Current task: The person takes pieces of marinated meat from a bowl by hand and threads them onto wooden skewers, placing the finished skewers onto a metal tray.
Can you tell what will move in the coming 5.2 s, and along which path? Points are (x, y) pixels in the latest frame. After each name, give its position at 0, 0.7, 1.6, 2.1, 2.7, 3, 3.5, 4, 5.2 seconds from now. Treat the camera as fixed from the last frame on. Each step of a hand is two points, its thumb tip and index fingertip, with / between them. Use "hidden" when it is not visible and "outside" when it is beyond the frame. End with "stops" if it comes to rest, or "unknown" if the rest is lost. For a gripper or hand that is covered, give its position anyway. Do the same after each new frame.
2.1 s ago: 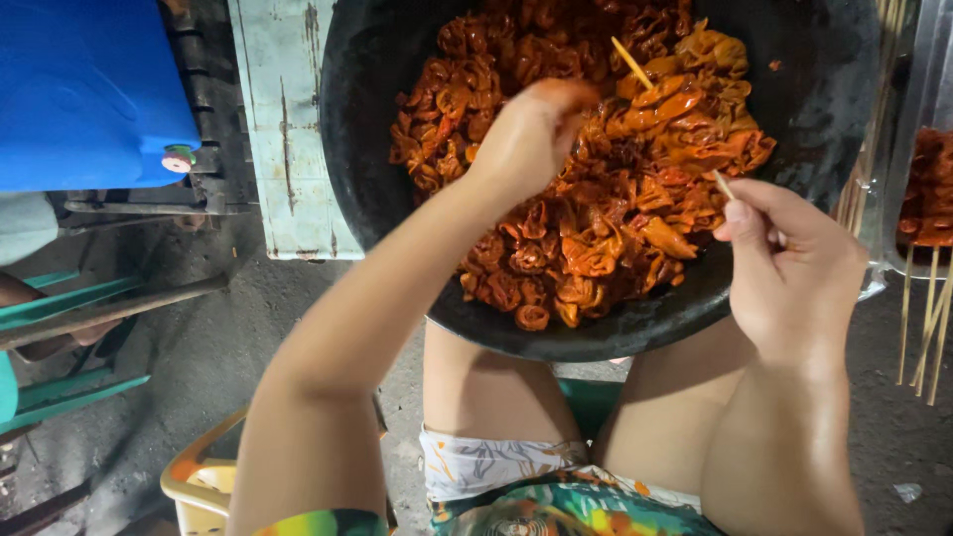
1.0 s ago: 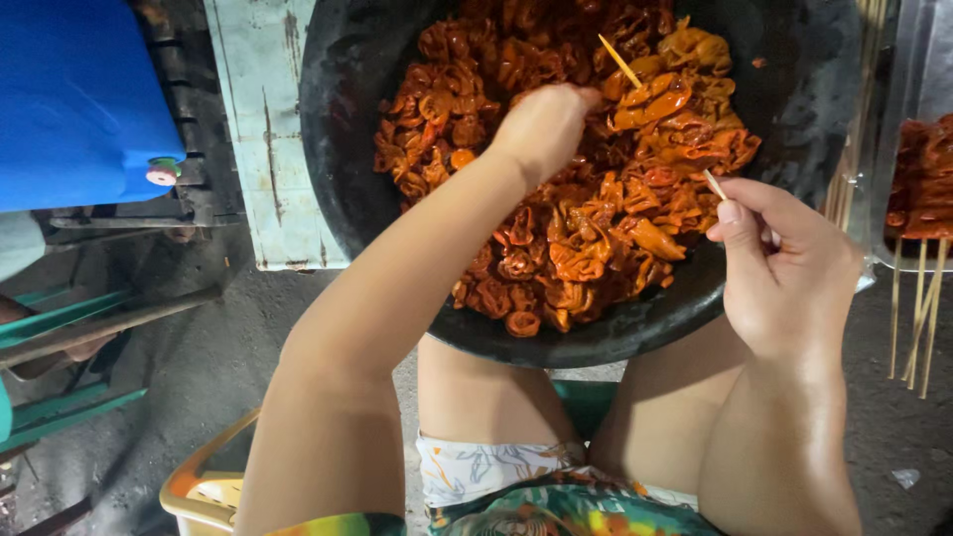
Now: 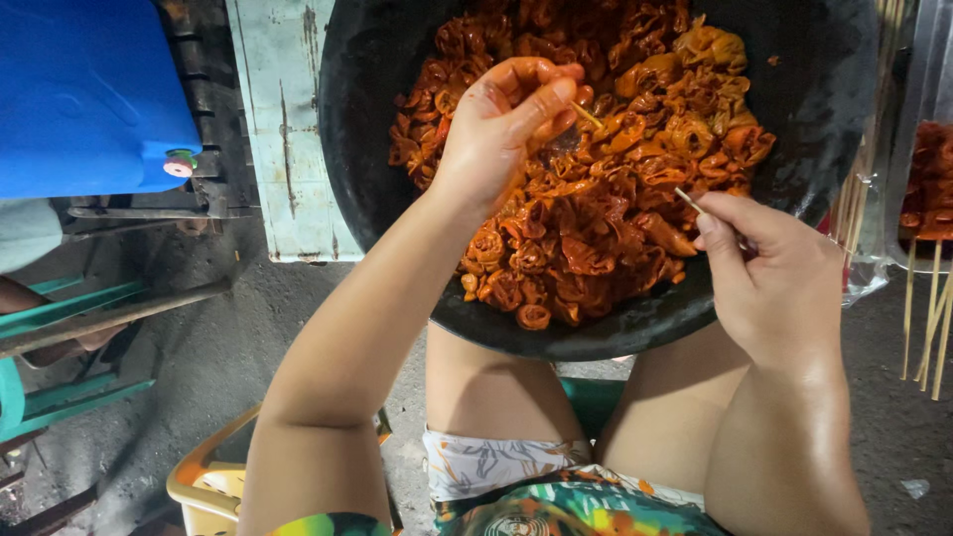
wooden skewer with meat: (645, 162) (634, 164) (627, 163) (626, 156) (629, 156) (627, 154) (673, 116) (696, 120) (638, 155)
marinated meat piece: (561, 89) (537, 84) (539, 90) (557, 98) (581, 103) (594, 113) (637, 63) (660, 63) (599, 113)
marinated meat piece: hidden hidden hidden hidden hidden hidden hidden (581, 101) (575, 73)
left hand: (561, 88)/(558, 73) (525, 71)/(519, 64) (529, 69)/(523, 60) (528, 75)/(528, 63) (574, 93)/(582, 89) (600, 114)/(607, 92) (610, 115)/(618, 66) (570, 122)/(580, 108) (570, 88)/(571, 64)
right hand: (705, 215)/(706, 194) (698, 218)/(699, 197) (689, 221)/(689, 200) (687, 216)/(690, 197) (680, 221)/(681, 200) (681, 220)/(678, 202) (716, 197)/(713, 183) (738, 202)/(732, 194) (693, 222)/(690, 206)

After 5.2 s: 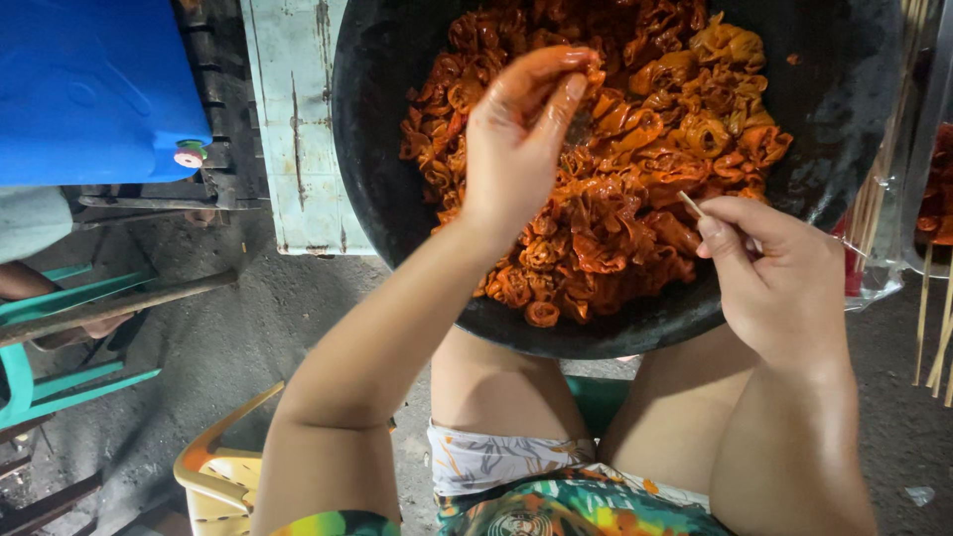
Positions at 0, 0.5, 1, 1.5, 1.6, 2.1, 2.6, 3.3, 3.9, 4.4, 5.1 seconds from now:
wooden skewer with meat: (648, 155) (656, 146) (651, 142) (651, 136) (646, 141) (701, 243) outside hidden hidden hidden hidden
wooden skewer: hidden hidden hidden hidden hidden hidden hidden hidden outside outside (945, 150)
marinated meat piece: (609, 112) (621, 103) (622, 92) (626, 75) (619, 80) (672, 186) hidden hidden hidden hidden hidden
marinated meat piece: (587, 71) (604, 76) (601, 64) (613, 44) (606, 50) (666, 159) outside hidden hidden hidden hidden
left hand: (581, 87)/(582, 62) (599, 110)/(584, 41) (626, 108)/(617, 67) (470, 236)/(454, 193) (475, 249)/(465, 212) (507, 245)/(493, 214) (483, 238)/(477, 215) (478, 251)/(468, 229) (485, 250)/(476, 228) (494, 250)/(487, 228) (594, 123)/(603, 103)
right hand: (703, 223)/(700, 207) (715, 221)/(709, 206) (698, 220)/(694, 204) (696, 226)/(676, 226) (693, 234)/(676, 234) (731, 327)/(730, 321) outside (946, 60)/(941, 52) outside outside (886, 208)/(823, 222)

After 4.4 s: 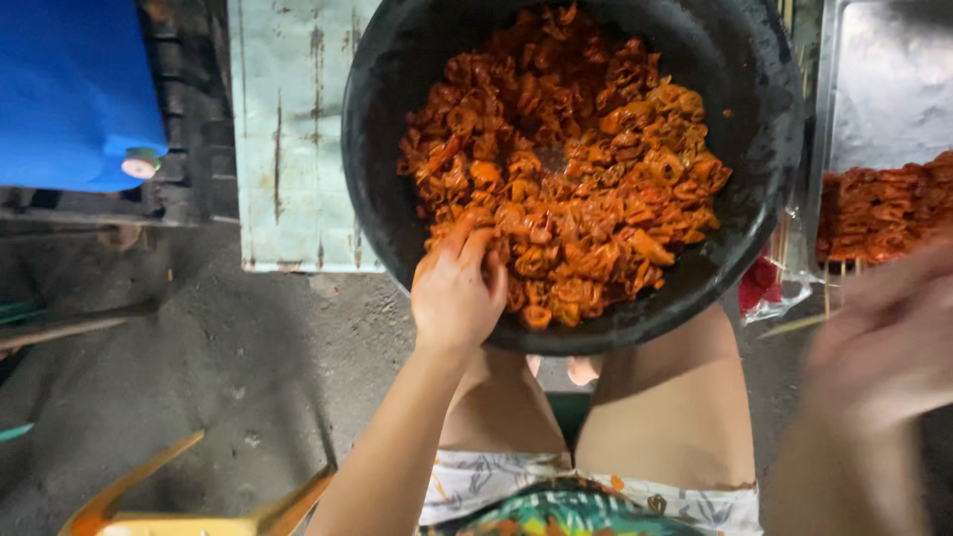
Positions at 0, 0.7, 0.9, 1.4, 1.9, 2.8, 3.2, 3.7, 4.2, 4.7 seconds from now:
wooden skewer: (841, 310) (840, 148) (853, 123) (656, 132) (613, 189) (602, 196) (601, 191) (596, 196) (590, 153) (645, 128)
ring-shaped marinated meat piece: hidden hidden (584, 95) (550, 126) (513, 133) (507, 139) (520, 137) (519, 138) (595, 158) (656, 142)
left hand: (495, 253)/(488, 233) (567, 152)/(572, 136) (580, 127)/(579, 104) (542, 126)/(542, 108) (485, 121)/(504, 102) (527, 132)/(510, 114) (509, 126)/(509, 114) (502, 129)/(509, 124) (563, 155)/(573, 137) (539, 157)/(557, 150)
right hand: (928, 315)/(886, 324) (810, 188)/(771, 201) (800, 186)/(765, 199) (704, 204)/(697, 177) (670, 226)/(665, 205) (648, 227)/(644, 209) (648, 226)/(641, 205) (634, 227)/(631, 206) (636, 201)/(636, 190) (689, 188)/(687, 181)

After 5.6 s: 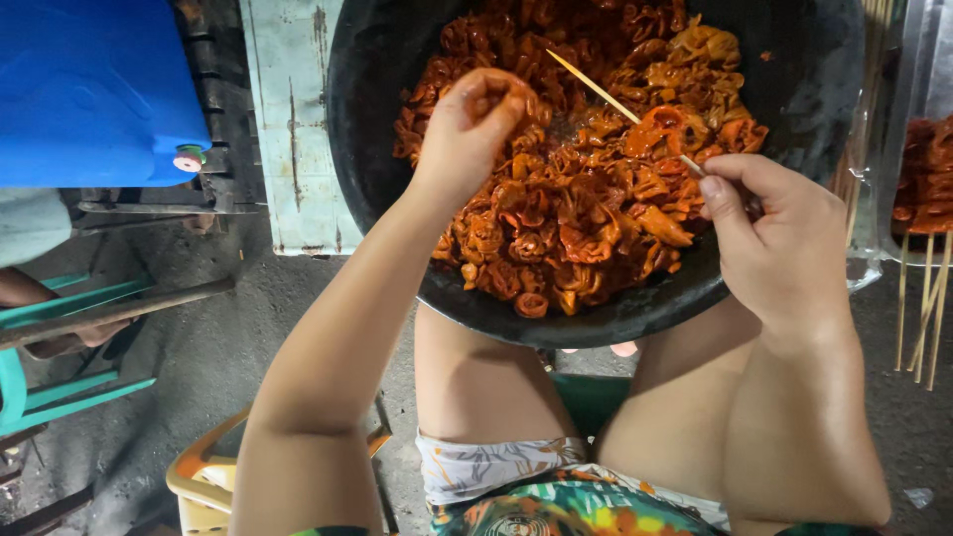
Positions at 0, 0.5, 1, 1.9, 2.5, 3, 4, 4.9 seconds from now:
wooden skewer: (643, 125) (654, 116) (653, 114) (626, 146) (651, 115) (677, 106) (664, 119) (653, 135)
ring-shaped marinated meat piece: (666, 134) (674, 130) (671, 127) (638, 149) (675, 130) (701, 124) (688, 134) (675, 150)
marinated meat piece: hidden hidden (543, 90) (536, 84) (650, 113) (678, 102) (666, 114) (652, 134)
left hand: (525, 104)/(528, 90) (572, 137)/(578, 127) (535, 98)/(530, 74) (540, 93)/(536, 71) (546, 85)/(545, 47) (571, 125)/(587, 111) (565, 145)/(548, 127) (519, 90)/(544, 66)
right hand: (710, 180)/(712, 164) (721, 175)/(720, 162) (720, 174)/(723, 161) (683, 189)/(683, 174) (708, 174)/(711, 163) (742, 169)/(744, 160) (731, 176)/(734, 162) (727, 189)/(727, 175)

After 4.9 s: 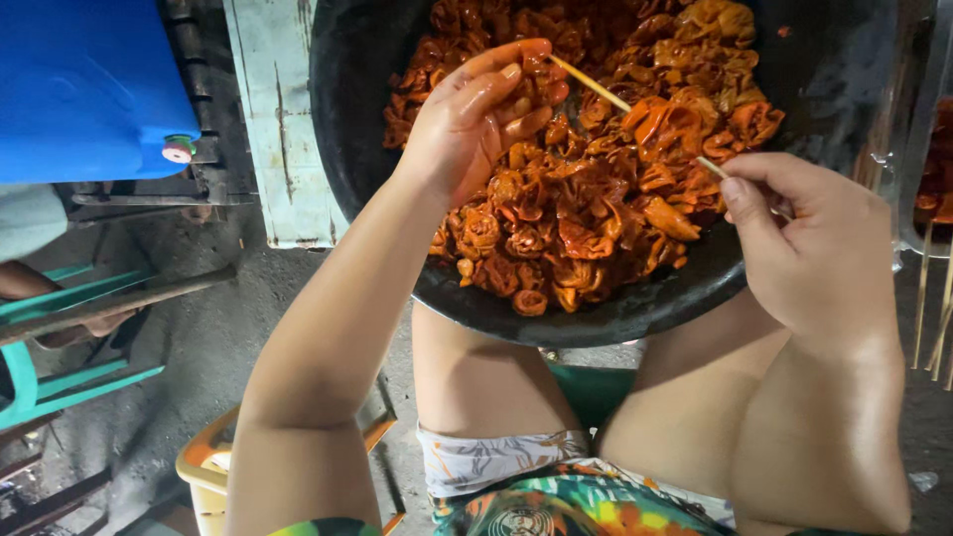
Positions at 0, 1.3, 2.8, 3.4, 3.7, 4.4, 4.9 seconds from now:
wooden skewer: (652, 124) (639, 139) (612, 127) (651, 87) (674, 88) (624, 125) (616, 126)
ring-shaped marinated meat piece: (676, 140) (652, 145) (634, 136) (659, 81) (681, 79) (639, 127) (631, 129)
marinated meat piece: (651, 122) (627, 131) (615, 121) (640, 62) (661, 61) (615, 113) (606, 115)
marinated meat piece: (533, 80) (531, 74) (572, 89) (614, 36) (634, 32) (584, 97) (578, 96)
marinated meat piece: hidden hidden hidden (565, 111) (570, 77) (509, 41) (518, 46)
left hand: (509, 77)/(536, 50) (513, 69)/(512, 50) (605, 120)/(596, 86) (567, 140)/(561, 102) (563, 99)/(572, 85) (475, 46)/(496, 18) (493, 51)/(497, 28)
right hand: (732, 182)/(732, 167) (705, 179)/(709, 161) (680, 178)/(682, 161) (707, 158)/(704, 151) (735, 158)/(731, 146) (707, 184)/(702, 154) (695, 188)/(689, 160)

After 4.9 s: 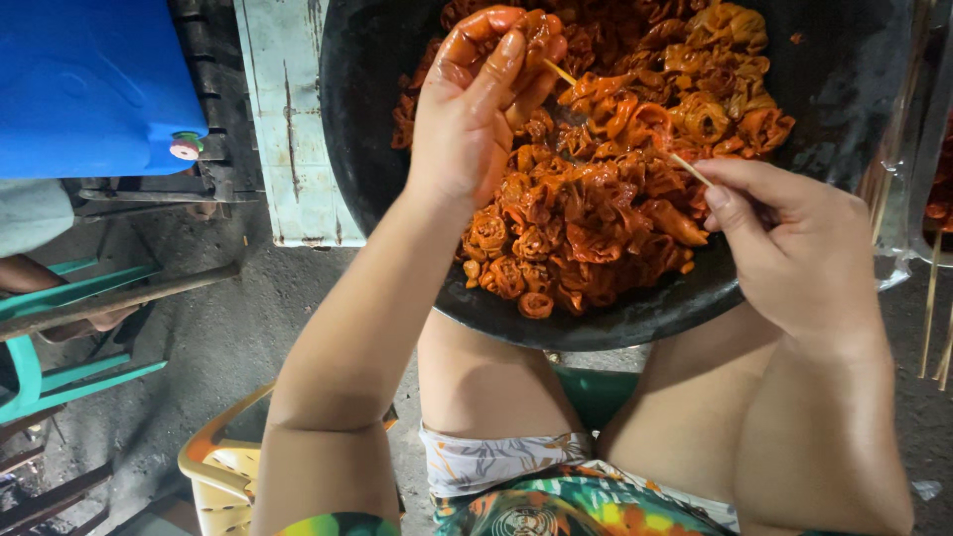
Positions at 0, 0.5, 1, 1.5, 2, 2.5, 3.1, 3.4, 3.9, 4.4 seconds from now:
wooden skewer: (631, 127) (620, 123) (620, 116) (694, 71) (688, 74) (718, 79) (642, 112) stops
ring-shaped marinated meat piece: (646, 130) (637, 126) (637, 118) (710, 68) (705, 71) (726, 74) (662, 118) (661, 119) (661, 124) (657, 115)
marinated meat piece: (621, 115) (611, 113) (613, 103) (685, 44) (681, 50) (702, 48) (634, 102) (633, 104) (633, 108) (633, 99)
marinated meat piece: (593, 95) (588, 91) (596, 78) (666, 15) (661, 24) (683, 24) (608, 84) (607, 86) (607, 92) (612, 79)
marinated meat piece: (533, 43) (552, 52) (560, 54) outside (629, 5) (653, 5) (577, 57) (578, 61) (580, 68) (589, 56)
marinated meat piece: hidden hidden hidden hidden hidden (602, 63) (519, 39) (525, 30) (545, 36) (568, 36)
left hand: (509, 47)/(513, 24) (541, 79)/(516, 25) (581, 76)/(576, 42) (585, 93)/(620, 70) (621, 98)/(623, 70) (595, 61)/(598, 47) (511, 45)/(508, 20) (499, 41)/(501, 3) (521, 43)/(528, 17) (549, 53)/(550, 19)
right hand: (710, 191)/(705, 162) (695, 195)/(689, 169) (699, 194)/(695, 166) (758, 161)/(757, 136) (756, 160)/(754, 136) (769, 164)/(769, 139) (725, 187)/(718, 159) (728, 186)/(720, 159) (724, 188)/(718, 160) (714, 187)/(711, 160)

